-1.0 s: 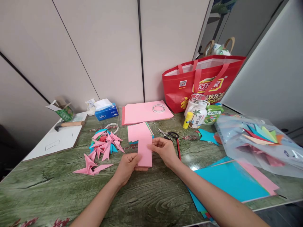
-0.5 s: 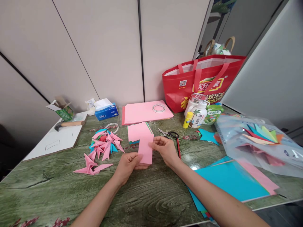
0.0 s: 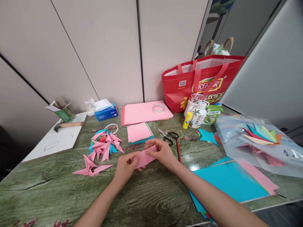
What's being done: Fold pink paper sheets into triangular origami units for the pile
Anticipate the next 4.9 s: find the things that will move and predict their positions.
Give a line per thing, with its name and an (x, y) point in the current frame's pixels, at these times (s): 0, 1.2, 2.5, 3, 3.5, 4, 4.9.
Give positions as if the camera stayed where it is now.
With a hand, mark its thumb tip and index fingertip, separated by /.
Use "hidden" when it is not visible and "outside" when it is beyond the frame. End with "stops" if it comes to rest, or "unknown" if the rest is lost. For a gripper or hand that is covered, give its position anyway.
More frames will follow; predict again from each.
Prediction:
pink origami paper sheet: (145, 157) (145, 156) (143, 154) (143, 153) (147, 157) (145, 149) (138, 144)
left hand: (141, 156)/(145, 152) (137, 155)/(139, 156) (133, 151)/(135, 152) (138, 153)/(136, 148) (139, 155)/(140, 149) (136, 150)/(131, 138) (139, 153)/(134, 144)
right hand: (147, 152)/(146, 145) (149, 147)/(148, 148) (146, 160)/(144, 146) (146, 151)/(147, 153) (148, 148)/(151, 150) (153, 145)/(151, 142) (143, 156)/(141, 146)

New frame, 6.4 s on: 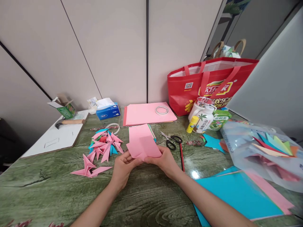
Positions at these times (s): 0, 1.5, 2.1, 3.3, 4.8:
pink origami paper sheet: (143, 148) (142, 149) (142, 150) (139, 149) (148, 155)
left hand: (142, 159)/(141, 149) (142, 158)/(142, 153) (142, 158)/(144, 157) (141, 156)/(140, 155) (141, 157)/(139, 142)
right hand: (145, 160)/(146, 153) (144, 161)/(146, 155) (145, 161)/(146, 152) (145, 162)/(143, 150) (151, 152)/(151, 152)

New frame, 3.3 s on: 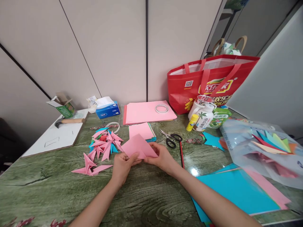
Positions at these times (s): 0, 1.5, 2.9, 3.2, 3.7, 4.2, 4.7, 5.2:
pink origami paper sheet: (139, 148) (148, 153) (147, 148) stops
left hand: (141, 154)/(140, 154) (142, 156)/(139, 140) (139, 155)/(142, 147) (142, 157)/(142, 147) (143, 157)/(142, 148) (143, 158)/(142, 147) (143, 157)/(143, 148) (143, 158)/(144, 150)
right hand: (145, 160)/(144, 148) (151, 150)/(151, 150) (145, 153)/(149, 152) (146, 153)/(150, 151) (146, 154)/(145, 152) stops

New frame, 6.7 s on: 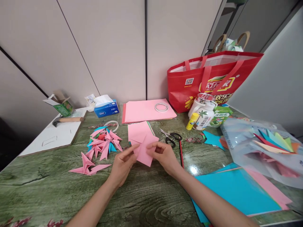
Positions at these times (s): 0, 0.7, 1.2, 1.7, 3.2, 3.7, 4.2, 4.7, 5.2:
pink origami paper sheet: (145, 150) (144, 150) (144, 147) (143, 147) (144, 146) (143, 145) (141, 145) (144, 153) (139, 151)
right hand: (147, 152)/(147, 149) (142, 162)/(142, 158) (144, 152)/(147, 154) (144, 154)/(148, 150) (144, 154)/(148, 153) (144, 155)/(155, 145) (153, 146)/(154, 145) (150, 150)/(147, 147) (149, 153)/(143, 149)

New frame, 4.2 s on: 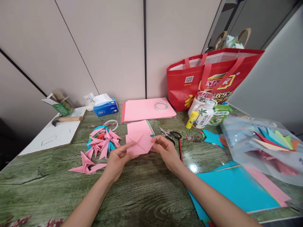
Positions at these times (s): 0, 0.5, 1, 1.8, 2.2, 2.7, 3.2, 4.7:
pink origami paper sheet: (140, 144) (143, 152) (138, 150) (140, 152) (139, 153) (140, 149) stops
left hand: (136, 153)/(136, 143) (136, 155)/(139, 147) (134, 150)/(134, 143) (136, 154)/(136, 142) (137, 155)/(137, 143) (139, 156)/(138, 144) (142, 158)/(140, 144) (142, 159)/(140, 143)
right hand: (152, 145)/(153, 144) (149, 149)/(146, 146) (148, 152)/(142, 148) (144, 165)/(143, 157) (144, 168)/(140, 158) (143, 158)/(146, 158) (144, 153)/(147, 152) (146, 152)/(143, 149)

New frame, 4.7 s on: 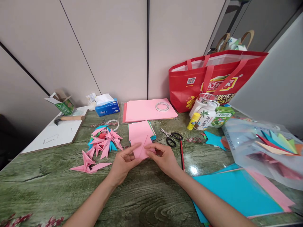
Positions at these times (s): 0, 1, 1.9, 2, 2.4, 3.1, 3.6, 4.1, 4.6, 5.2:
left hand: (143, 159)/(142, 143) (143, 159)/(144, 151) (142, 158)/(142, 150) (141, 158)/(142, 150) (143, 161)/(145, 155) (138, 154)/(139, 148) (136, 152)/(136, 147) (137, 153)/(138, 143) (137, 153)/(139, 143) (135, 152)/(137, 142)
right hand: (147, 152)/(145, 150) (146, 153)/(143, 150) (148, 153)/(146, 146) (149, 153)/(146, 147) (152, 148)/(147, 143) (149, 151)/(147, 143) (145, 155)/(143, 150) (145, 153)/(146, 146) (146, 152)/(144, 144) (145, 159)/(139, 157)

